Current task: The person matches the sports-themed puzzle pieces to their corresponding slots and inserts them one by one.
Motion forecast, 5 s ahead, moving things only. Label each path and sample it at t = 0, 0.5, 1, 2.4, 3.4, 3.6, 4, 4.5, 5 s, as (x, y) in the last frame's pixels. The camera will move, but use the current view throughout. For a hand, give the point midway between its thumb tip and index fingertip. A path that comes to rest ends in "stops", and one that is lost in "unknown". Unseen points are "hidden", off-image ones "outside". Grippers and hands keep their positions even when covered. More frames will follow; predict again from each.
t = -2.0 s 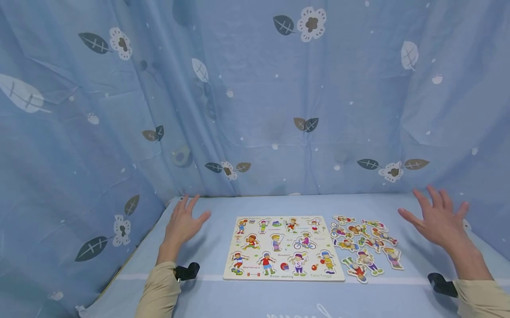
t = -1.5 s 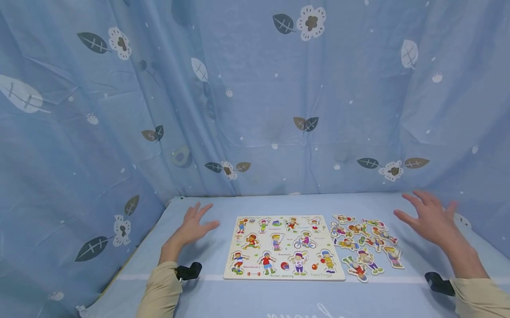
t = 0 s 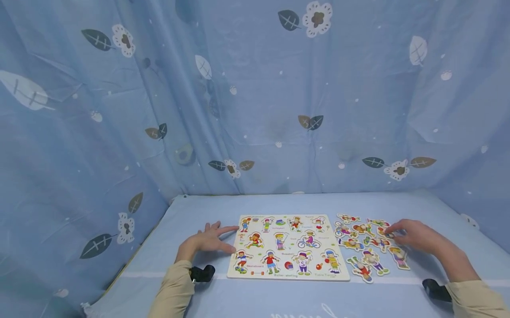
basketball player puzzle piece: (386, 232) (387, 233) (389, 232) (379, 227) (318, 221) (297, 221) (277, 222) (255, 224) (244, 225)
right hand: (388, 238) (391, 238) (391, 236) (380, 232) (315, 222) (298, 223) (277, 223) (254, 222) (243, 223)

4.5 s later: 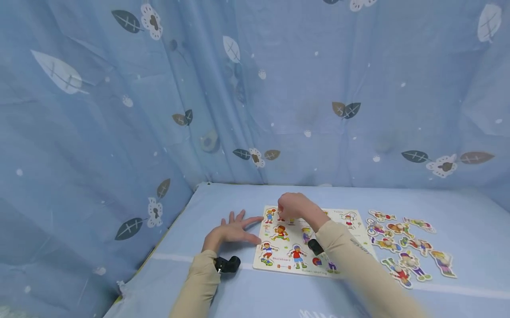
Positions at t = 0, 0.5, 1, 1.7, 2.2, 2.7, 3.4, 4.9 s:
basketball player puzzle piece: (280, 217) (268, 217) stops
right hand: (280, 215) (268, 215) (268, 216) (265, 211) (268, 206) (296, 204) (322, 212) (398, 225)

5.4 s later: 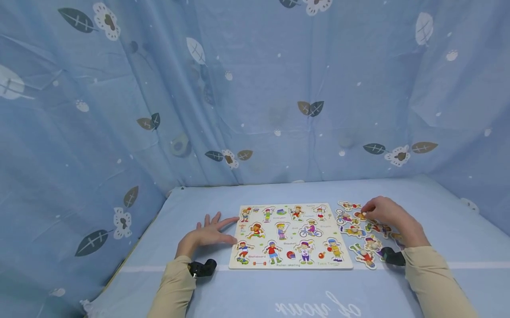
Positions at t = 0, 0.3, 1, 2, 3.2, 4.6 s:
running child puzzle piece: (362, 216) (361, 216) (359, 210) (345, 203) (309, 215) (257, 230)
right hand: (363, 216) (363, 215) (361, 211) (346, 204) (305, 216) (253, 230)

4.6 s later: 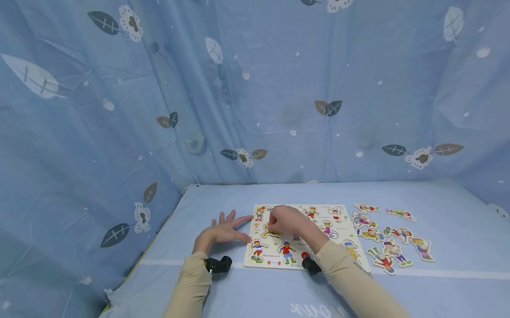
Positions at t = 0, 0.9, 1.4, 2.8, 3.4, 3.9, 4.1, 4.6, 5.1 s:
right hand: (267, 230) (267, 232) (270, 230) (343, 189) (358, 202) (362, 221) (362, 222) (362, 221) (364, 218)

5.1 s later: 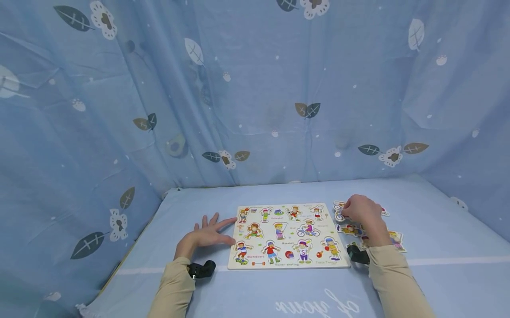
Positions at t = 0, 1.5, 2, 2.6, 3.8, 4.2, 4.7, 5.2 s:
cyclist puzzle piece: (343, 212) (310, 227) stops
right hand: (344, 214) (304, 227) (303, 230) (303, 230) (352, 206) (370, 218) (372, 227) (374, 223)

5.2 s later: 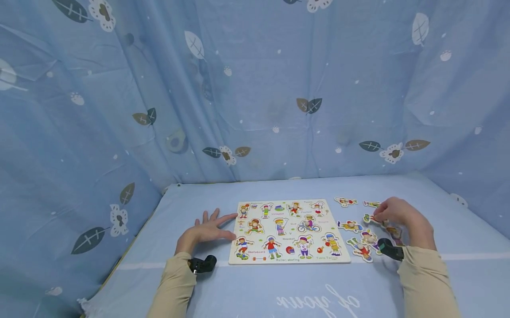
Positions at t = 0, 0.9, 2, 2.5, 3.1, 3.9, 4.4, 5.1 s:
skateboarder puzzle piece: (376, 221) (353, 211) (283, 221) (254, 238) (241, 247) stops
right hand: (375, 220) (348, 211) (278, 220) (247, 236) (237, 250) (237, 252) (239, 237) (277, 207)

